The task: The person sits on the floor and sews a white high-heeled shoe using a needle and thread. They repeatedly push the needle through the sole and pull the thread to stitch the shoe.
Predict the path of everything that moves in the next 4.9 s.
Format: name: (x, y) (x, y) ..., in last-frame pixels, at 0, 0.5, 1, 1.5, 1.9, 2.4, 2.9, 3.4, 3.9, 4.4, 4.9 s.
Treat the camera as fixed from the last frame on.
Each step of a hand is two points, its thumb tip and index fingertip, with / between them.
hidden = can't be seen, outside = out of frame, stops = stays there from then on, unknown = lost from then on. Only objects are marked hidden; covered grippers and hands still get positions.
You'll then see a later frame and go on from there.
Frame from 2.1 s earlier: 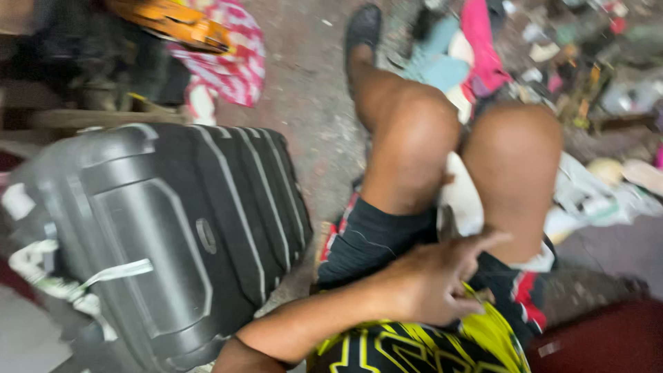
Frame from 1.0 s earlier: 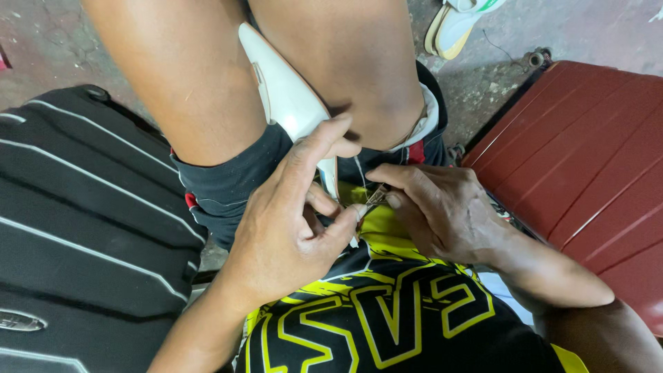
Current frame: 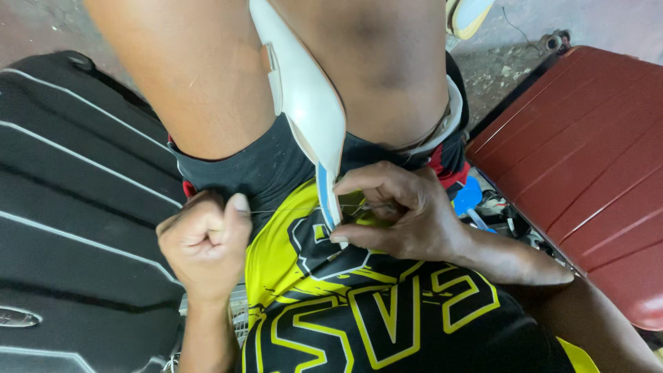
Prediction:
white high-heeled shoe: (314, 114) (308, 115) (308, 115) (308, 115) (304, 116) (312, 115) (314, 115) (311, 117) (281, 134) (299, 125) (301, 119)
stitching awl needle: (368, 202) (426, 193) (385, 188) (496, 130) (459, 134) (420, 140) (437, 127) (405, 155) (371, 186) (334, 221) (330, 215)
thin sewing thread: (271, 211) (397, 195) (356, 171) (370, 160) (369, 164) (364, 169) (370, 162) (229, 154) stops
left hand: (249, 197)/(223, 238) (326, 219)/(309, 193) (304, 192)/(291, 199) (310, 214)/(311, 208) (332, 221)/(304, 200) (337, 219)/(257, 225) (284, 199)/(249, 192) (358, 227)/(318, 147) (322, 255)/(317, 161) (314, 257)/(314, 147) (322, 247)/(313, 143)
right hand: (337, 238)/(337, 186) (408, 231)/(393, 160) (381, 205)/(390, 191) (480, 165)/(478, 181) (467, 156)/(461, 178) (415, 166)/(419, 186) (428, 143)/(427, 171) (514, 137)/(479, 115) outside (378, 221)/(353, 213) (380, 213)/(336, 212)

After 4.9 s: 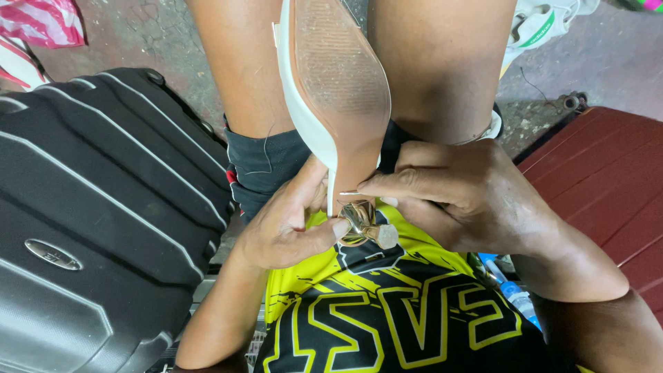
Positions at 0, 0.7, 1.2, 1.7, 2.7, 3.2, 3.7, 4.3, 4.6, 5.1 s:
white high-heeled shoe: (340, 112) (350, 118) (345, 131) (348, 121) (350, 125) (345, 122) (353, 121) (347, 120) (344, 122) (359, 113)
stitching awl needle: (355, 193) (373, 186) (371, 198) (376, 190) (377, 194) (369, 195) (375, 192) (374, 192) (370, 194) (378, 188)
left hand: (343, 228)/(347, 134) (357, 223)/(354, 139) (346, 226)/(350, 164) (361, 230)/(350, 161) (366, 240)/(354, 171) (363, 232)/(351, 159) (362, 237)/(358, 161) (366, 233)/(354, 163) (361, 237)/(353, 166) (369, 228)/(362, 150)
right hand: (399, 198)/(362, 187) (408, 195)/(379, 181) (402, 215)/(370, 187) (405, 201)/(379, 183) (405, 203)/(378, 189) (401, 213)/(375, 192) (404, 202)/(379, 189) (410, 200)/(385, 187) (403, 198)/(380, 190) (409, 198)/(387, 183)

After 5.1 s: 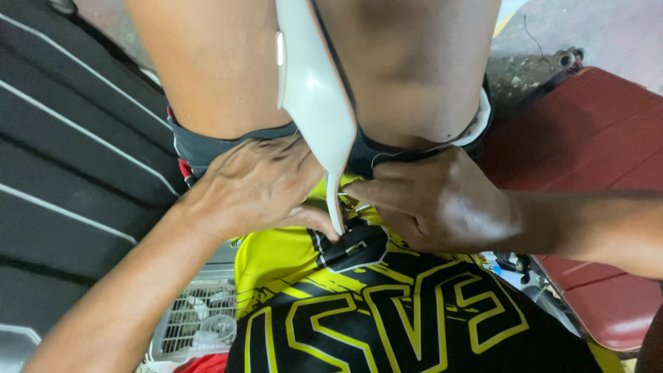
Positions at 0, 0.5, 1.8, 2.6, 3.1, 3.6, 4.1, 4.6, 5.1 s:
white high-heeled shoe: (321, 104) (314, 109) (315, 111) (321, 110) (321, 110) (321, 110) (321, 110) (309, 119) (321, 111)
thin sewing thread: hidden hidden hidden (273, 198) (295, 197) (315, 186) (309, 192) (304, 197) (340, 198)
left hand: (332, 239)/(327, 147) (327, 238)/(321, 152) (324, 235)/(317, 150) (250, 217)/(221, 188) (250, 203)/(262, 209) (301, 193)/(304, 187) (295, 208)/(296, 209) (331, 205)/(297, 216) (333, 204)/(308, 211)
right hand: (377, 205)/(354, 188) (369, 208)/(348, 192) (351, 199)/(349, 197) (359, 207)/(358, 196) (361, 196)/(357, 187) (361, 201)/(354, 183) (355, 210)/(361, 193) (359, 220)/(358, 201) (371, 217)/(373, 203)

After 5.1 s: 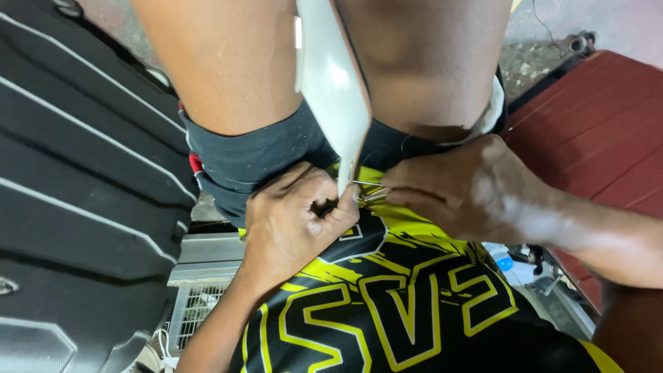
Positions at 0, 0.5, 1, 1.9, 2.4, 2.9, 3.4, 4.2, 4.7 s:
white high-heeled shoe: (338, 93) (323, 90) (324, 91) (329, 86) (322, 93) (329, 92) stops
stitching awl needle: (371, 183) (378, 183) (419, 188) (394, 166) (499, 152) (431, 171) (417, 169) (374, 165) hidden
thin sewing thread: (357, 183) (355, 182) (368, 185) (377, 166) (383, 152) (392, 150) (400, 147) (345, 183) (415, 144)
left hand: (350, 190)/(325, 199) (340, 188)/(310, 199) (359, 209)/(317, 180) (324, 195)/(325, 173) (313, 186)/(332, 143) (323, 180)/(346, 143) (328, 178)/(351, 139) (365, 214)/(389, 119) (363, 215)/(381, 101)
right hand: (389, 202)/(391, 189) (406, 202)/(408, 190) (454, 199)/(447, 185) (396, 188)/(395, 157) (450, 169)/(453, 157) (423, 186)/(424, 177) (407, 198)/(405, 175) (366, 196)/(379, 180) unknown

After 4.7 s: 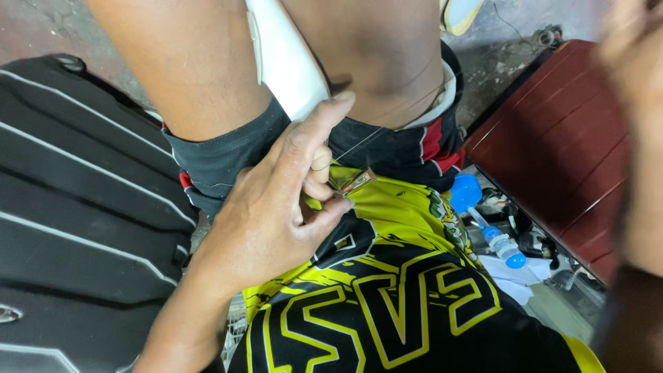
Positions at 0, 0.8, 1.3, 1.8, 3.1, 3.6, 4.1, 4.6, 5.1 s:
white high-heeled shoe: (298, 91) (300, 92) (300, 94) (294, 92) (297, 97) (294, 98) (293, 93) (295, 112) (307, 111)
stitching awl needle: hidden hidden (372, 183) (339, 187) hidden (393, 117) (406, 95) (404, 110) (403, 123)
thin sewing thread: (381, 128) (361, 149) hidden hidden (388, 174) (350, 180) (351, 174) (369, 158) (383, 155)
left hand: (347, 206)/(341, 90) (355, 195)/(342, 75) (294, 184)/(301, 132) (278, 183)/(243, 217) (282, 192)/(282, 173) (309, 186)/(252, 195) (330, 202)/(283, 159) (303, 208)/(310, 159) (306, 215)/(308, 152)

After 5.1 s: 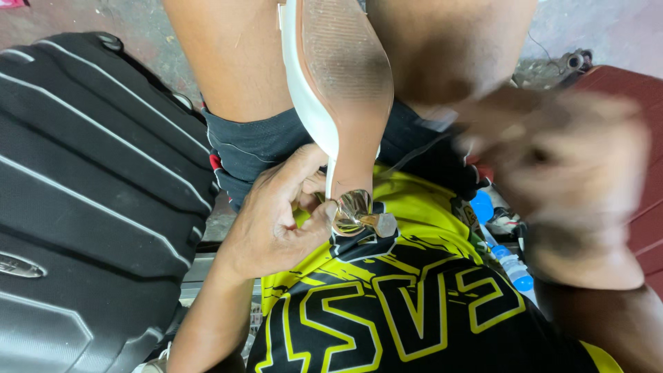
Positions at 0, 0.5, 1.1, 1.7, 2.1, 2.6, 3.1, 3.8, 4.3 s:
white high-heeled shoe: (344, 104) (341, 94) (341, 95) (345, 88) (337, 103) (334, 104) (349, 90) (361, 90) (362, 78)
stitching awl needle: (440, 122) (406, 154) (358, 175) (364, 166) (369, 175) (370, 175) (379, 167) hidden hidden
thin sewing thread: (409, 155) (466, 103) (442, 93) stops
left hand: (332, 205)/(341, 143) (327, 205)/(338, 137) (334, 213)/(345, 140) (340, 209)/(351, 131) (346, 212)/(345, 142) (353, 229)/(348, 162) (370, 219)/(359, 143) (368, 211)/(351, 155) (369, 208)/(353, 148)
right hand: (482, 126)/(471, 117) (455, 158)/(444, 143) (390, 196)/(364, 171) (395, 184)/(371, 162) (398, 186)/(369, 165) (412, 193)/(371, 162) (418, 174)/(390, 159) (408, 168)/(383, 163) (425, 163)/(393, 143)

